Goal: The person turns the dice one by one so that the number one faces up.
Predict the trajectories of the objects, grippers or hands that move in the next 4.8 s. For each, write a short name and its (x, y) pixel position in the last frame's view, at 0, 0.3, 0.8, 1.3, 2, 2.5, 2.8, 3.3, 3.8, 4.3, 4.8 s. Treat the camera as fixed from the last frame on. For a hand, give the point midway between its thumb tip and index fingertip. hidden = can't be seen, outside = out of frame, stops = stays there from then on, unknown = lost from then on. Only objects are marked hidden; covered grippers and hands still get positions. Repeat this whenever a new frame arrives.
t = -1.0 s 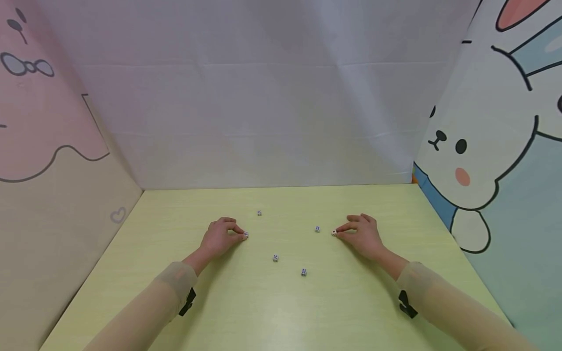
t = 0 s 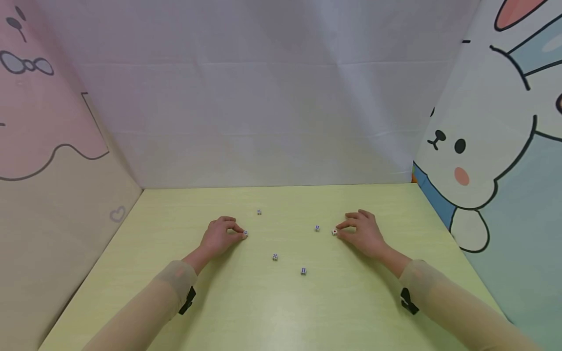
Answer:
small white die: (335, 232) (334, 231) (334, 232) (334, 223) (321, 212) stops
right hand: (337, 232) (336, 232) (335, 234) (335, 224) (322, 212) (319, 212) (318, 213) (318, 212) (323, 210) (326, 214) (323, 224)

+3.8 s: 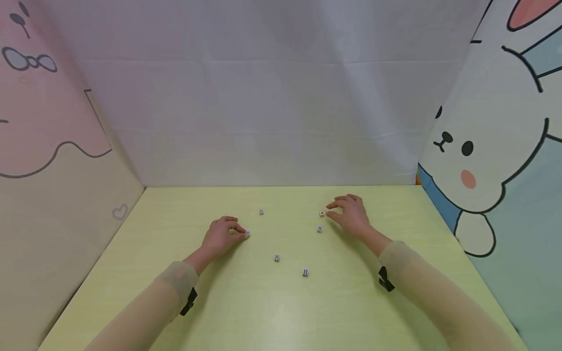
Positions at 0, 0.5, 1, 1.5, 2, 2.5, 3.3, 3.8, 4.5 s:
small white die: (320, 230) (320, 230) (320, 230) (320, 230) (320, 230) (320, 230) (334, 228) (332, 237) (331, 238)
right hand: (327, 211) (330, 215) (327, 225) (322, 231) (320, 232) (319, 231) (333, 231) (332, 240) (331, 240)

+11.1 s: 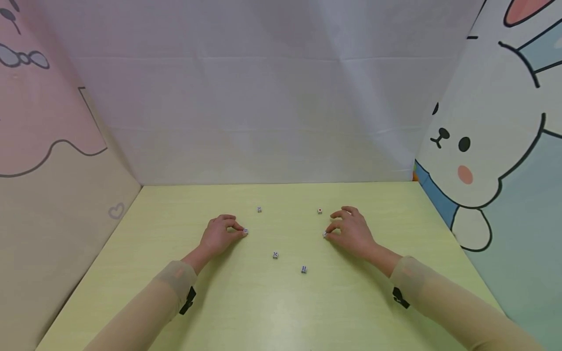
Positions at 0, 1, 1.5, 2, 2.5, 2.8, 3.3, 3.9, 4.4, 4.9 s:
small white die: (325, 234) (324, 220) (324, 219) (324, 228) (323, 233) stops
right hand: (326, 236) (326, 223) (325, 220) (326, 230) (325, 236) stops

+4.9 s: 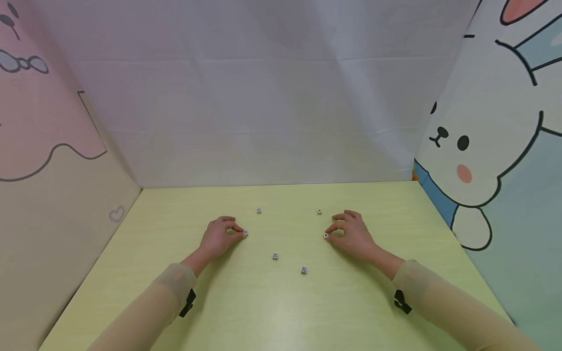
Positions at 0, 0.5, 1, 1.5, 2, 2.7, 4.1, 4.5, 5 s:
small white die: (326, 235) (326, 235) (330, 223) (336, 203) (328, 198) (326, 209) stops
right hand: (326, 236) (327, 237) (332, 225) (338, 206) (329, 200) (327, 208) (334, 200) (336, 200) (326, 209)

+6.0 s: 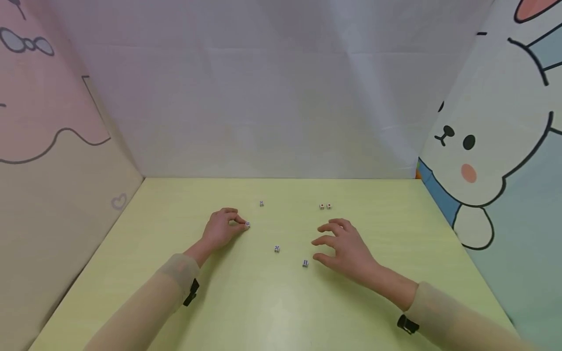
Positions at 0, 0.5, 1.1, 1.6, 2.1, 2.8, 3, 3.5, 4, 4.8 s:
small white die: (306, 263) (306, 263) (305, 263) (305, 256) (325, 221) (329, 215) (326, 220) stops
right hand: (313, 251) (309, 264) (305, 265) (306, 258) (325, 224) (329, 218) (326, 222) stops

